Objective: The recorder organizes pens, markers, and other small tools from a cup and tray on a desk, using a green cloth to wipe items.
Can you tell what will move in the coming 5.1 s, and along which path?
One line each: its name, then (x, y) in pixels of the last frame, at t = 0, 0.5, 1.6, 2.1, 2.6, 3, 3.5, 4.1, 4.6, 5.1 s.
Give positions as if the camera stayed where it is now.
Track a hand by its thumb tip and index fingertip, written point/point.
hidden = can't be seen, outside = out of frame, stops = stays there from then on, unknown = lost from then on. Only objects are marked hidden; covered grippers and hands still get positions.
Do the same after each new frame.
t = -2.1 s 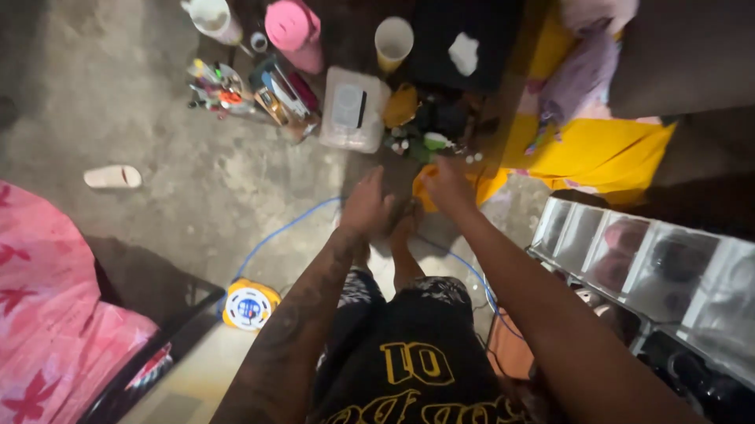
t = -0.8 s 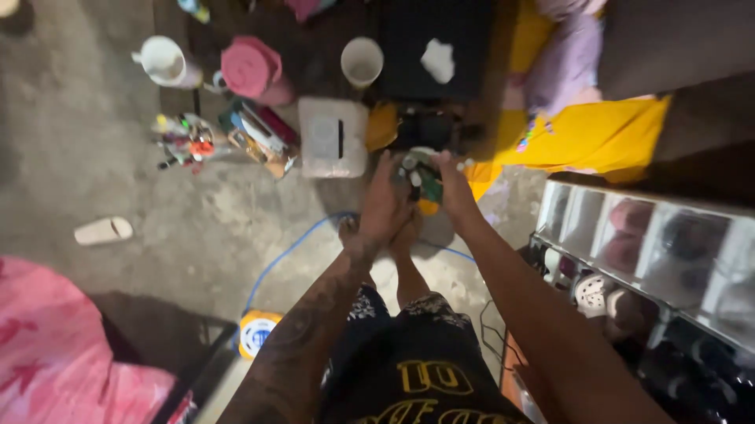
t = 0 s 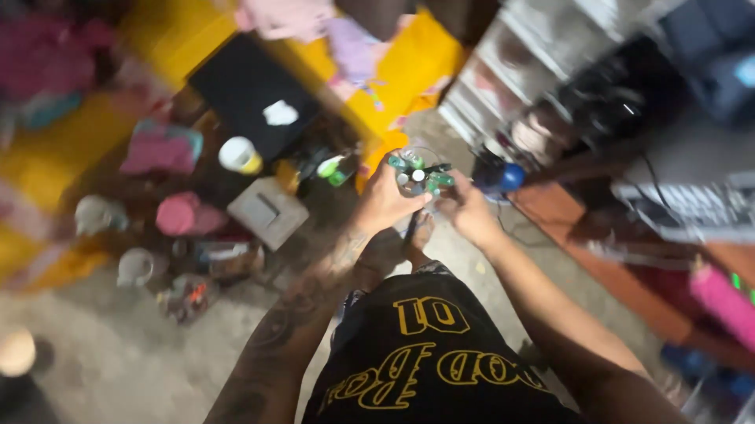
clear glass cup: (416, 178) (632, 269) outside outside outside outside outside outside outside outside
teal pen with silver end: (396, 163) (639, 249) outside outside outside outside stops
clear tube with green cap: hidden (626, 247) outside outside outside outside outside outside hidden hidden
small bottle with white cap: (418, 175) (630, 269) outside outside outside outside outside stops
left hand: (428, 197)/(407, 150) (602, 275)/(628, 227) outside outside outside outside outside outside outside outside
right hand: (441, 198)/(438, 176) (582, 275)/(610, 253) outside outside outside outside outside outside outside outside

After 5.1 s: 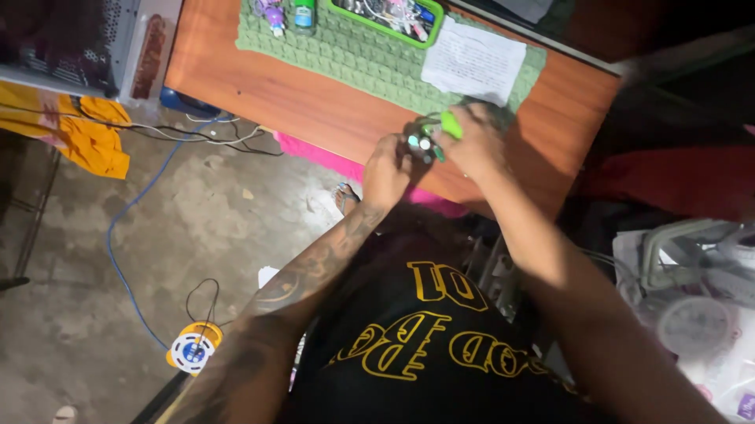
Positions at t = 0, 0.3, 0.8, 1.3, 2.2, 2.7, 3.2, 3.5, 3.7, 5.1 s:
lime green cloth: (449, 125) (429, 118) (477, 130) (478, 130) (476, 149) (450, 159) (462, 168) (475, 167) (482, 156) (482, 155)
teal pen with silver end: (414, 140) (413, 140) (394, 136) (403, 107) (395, 120) stops
left hand: (406, 153)/(404, 140) (415, 145)/(419, 123) (393, 137)/(388, 131) (383, 121)/(384, 117) (389, 141)/(383, 116) (431, 168)/(415, 123) (430, 155)/(442, 133) (437, 151)/(444, 137) (433, 148)/(441, 137) (371, 103)/(372, 103)
right hand: (444, 132)/(454, 101) (426, 138)/(438, 115) (458, 126)/(468, 112) (467, 118)/(470, 113) (472, 153)/(492, 124) (437, 171)/(450, 132) (456, 165)/(450, 141) (473, 164)/(461, 145) (483, 159)/(470, 137) (486, 157)/(475, 140)

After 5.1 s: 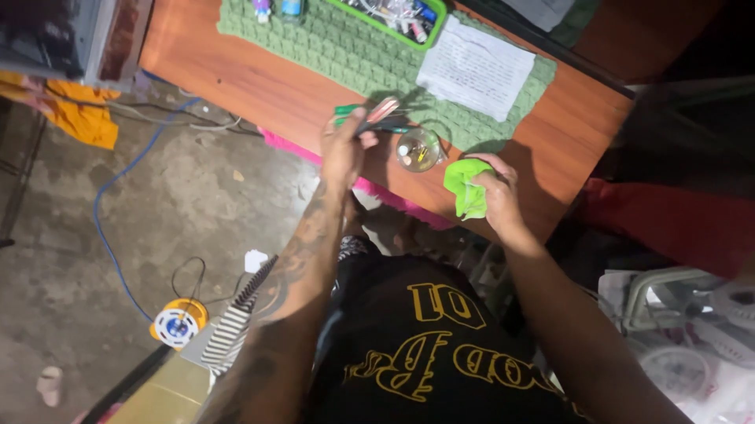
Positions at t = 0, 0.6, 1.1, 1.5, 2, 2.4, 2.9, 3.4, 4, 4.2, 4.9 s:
lime green cloth: (467, 186) (457, 175) (461, 159) (464, 162) (478, 162) (474, 167) stops
coral lip gloss with black cap: (381, 112) (461, 82) (460, 78) (478, 84) (524, 89) (539, 89) (458, 110) stops
green-handled screwdriver: (348, 111) (429, 77) (435, 68) (440, 63) (431, 61) stops
small green-handled screwdriver: (344, 121) (424, 87) (430, 76) (433, 72) (421, 77) stops
black pen: (385, 125) (448, 98) (445, 92) (445, 83) (429, 85) stops
small bottle with white cap: (405, 152) (405, 152) (405, 152) (405, 152) (405, 152) (405, 152) (403, 146) (402, 154) (401, 165) (400, 164) (483, 101)
left hand: (357, 111)/(359, 111) (437, 82)/(436, 82) (445, 74)/(444, 74) (446, 72)/(439, 63) (401, 101)/(404, 91) (392, 155)/(388, 145) (420, 176)/(395, 129) (419, 175)/(402, 134) (412, 170)/(400, 134) (411, 169)/(398, 134) (418, 176)/(401, 134)
right hand: (476, 179)/(467, 159) (507, 157)/(507, 140) (493, 155)/(493, 139) (484, 164)/(480, 152) (484, 146)/(488, 141) (522, 105)/(539, 106) (457, 123)/(466, 117) (413, 162)/(413, 151) (405, 172)/(404, 161) (409, 170)/(408, 162) (490, 109)/(494, 101)

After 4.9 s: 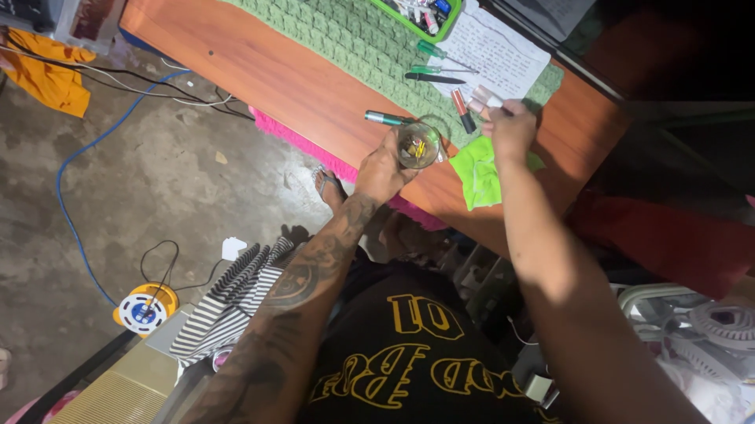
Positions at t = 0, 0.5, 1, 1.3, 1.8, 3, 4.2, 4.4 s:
clear glass cup: (418, 146) (417, 145) (416, 146) (416, 146) (417, 146) (440, 177) (415, 170) (427, 151)
lime green cloth: (484, 172) (484, 172) (484, 172) (484, 172) (484, 172) (475, 192) (443, 224) (438, 216)
thin pale stick: hidden hidden (443, 147) (473, 110) (473, 90) hidden hidden hidden
left hand: (417, 171)/(404, 126) (416, 169)/(401, 123) (418, 168)/(401, 125) (417, 170)/(401, 127) (417, 171)/(401, 128) (455, 215)/(432, 136) (392, 117)/(432, 123) (393, 140)/(418, 133)
right hand: (493, 109)/(498, 101) (421, 175)/(412, 164) (445, 149)/(437, 140) (485, 113)/(484, 108) (491, 103)/(487, 93) (490, 185)/(471, 141) (428, 217)/(439, 191) (426, 200)/(442, 171)

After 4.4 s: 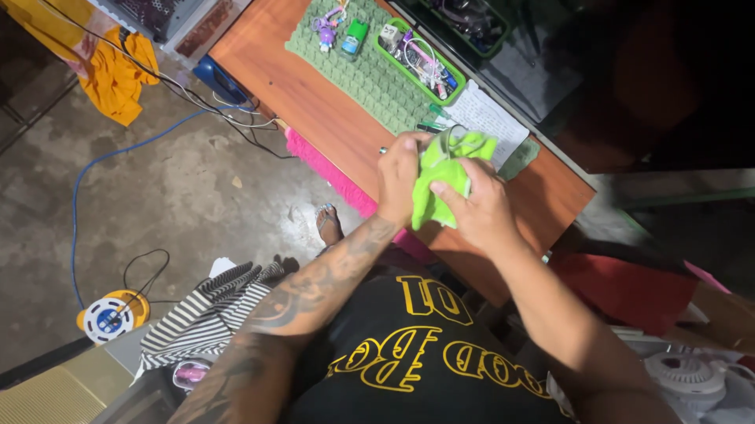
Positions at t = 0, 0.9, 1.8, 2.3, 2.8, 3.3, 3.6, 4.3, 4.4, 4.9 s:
clear glass cup: (439, 151) (416, 149) (400, 162) (413, 177) (399, 157) (402, 165) (408, 170) (411, 167) stops
lime green cloth: (446, 174) (429, 164) (488, 160) (426, 154) (430, 174) (434, 176) (440, 170) (449, 171) (453, 169) (451, 162)
left hand: (414, 144)/(432, 145) (385, 143)/(403, 146) (379, 147)/(403, 148) (400, 154)/(420, 159) (374, 142)/(399, 136) (377, 148)/(402, 141) (379, 155)/(406, 148) (389, 160)/(410, 139) stops
right hand: (434, 186)/(448, 167) (402, 185)/(411, 169) (513, 142)/(515, 129) (427, 167)/(433, 127) (404, 192)/(433, 149) (401, 197)/(445, 156) (396, 201)/(450, 143) (412, 198)/(449, 144) (414, 202)/(433, 148) (421, 199)/(428, 151)

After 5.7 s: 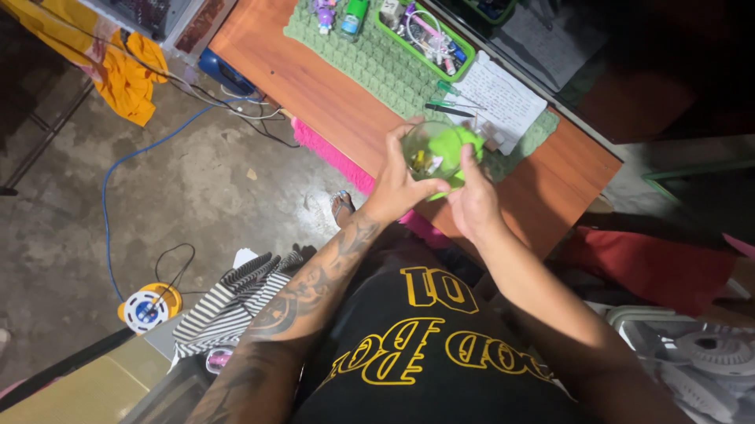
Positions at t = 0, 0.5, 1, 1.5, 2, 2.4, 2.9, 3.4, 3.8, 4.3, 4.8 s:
clear glass cup: (429, 153) (395, 162) (412, 166) (417, 163) stops
lime green cloth: (454, 153) (466, 195) (494, 170) stops
teal pen with silver end: (405, 132) (405, 132) (405, 132) (405, 132) (405, 132) (416, 135) (389, 133) (401, 159) (406, 173) (414, 158) (408, 156)
clear tube with green cap: hidden (442, 162) (442, 156) (440, 149) (417, 145) stops
coral lip gloss with black cap: hidden (468, 137) (468, 137) (468, 137) (468, 137) (470, 138) (464, 142) (436, 161) stops
left hand: (449, 189)/(414, 126) (412, 185)/(384, 143) (424, 190)/(402, 151) (430, 184)/(406, 149) (396, 162)/(389, 127) (409, 141)/(409, 128) (381, 156)/(378, 146) (380, 171)/(388, 166) (396, 175)/(400, 174) (417, 164)/(415, 148) (405, 171)/(398, 154)
right hand: (472, 146)/(455, 131) (474, 179)/(478, 174) (438, 170)/(446, 149) (442, 165)/(459, 151) (426, 173)/(429, 154) (463, 155)/(470, 147) (468, 154)/(473, 146) (435, 162)/(440, 144) (413, 174)/(411, 154) (468, 150)/(476, 137) (475, 142)/(486, 122)

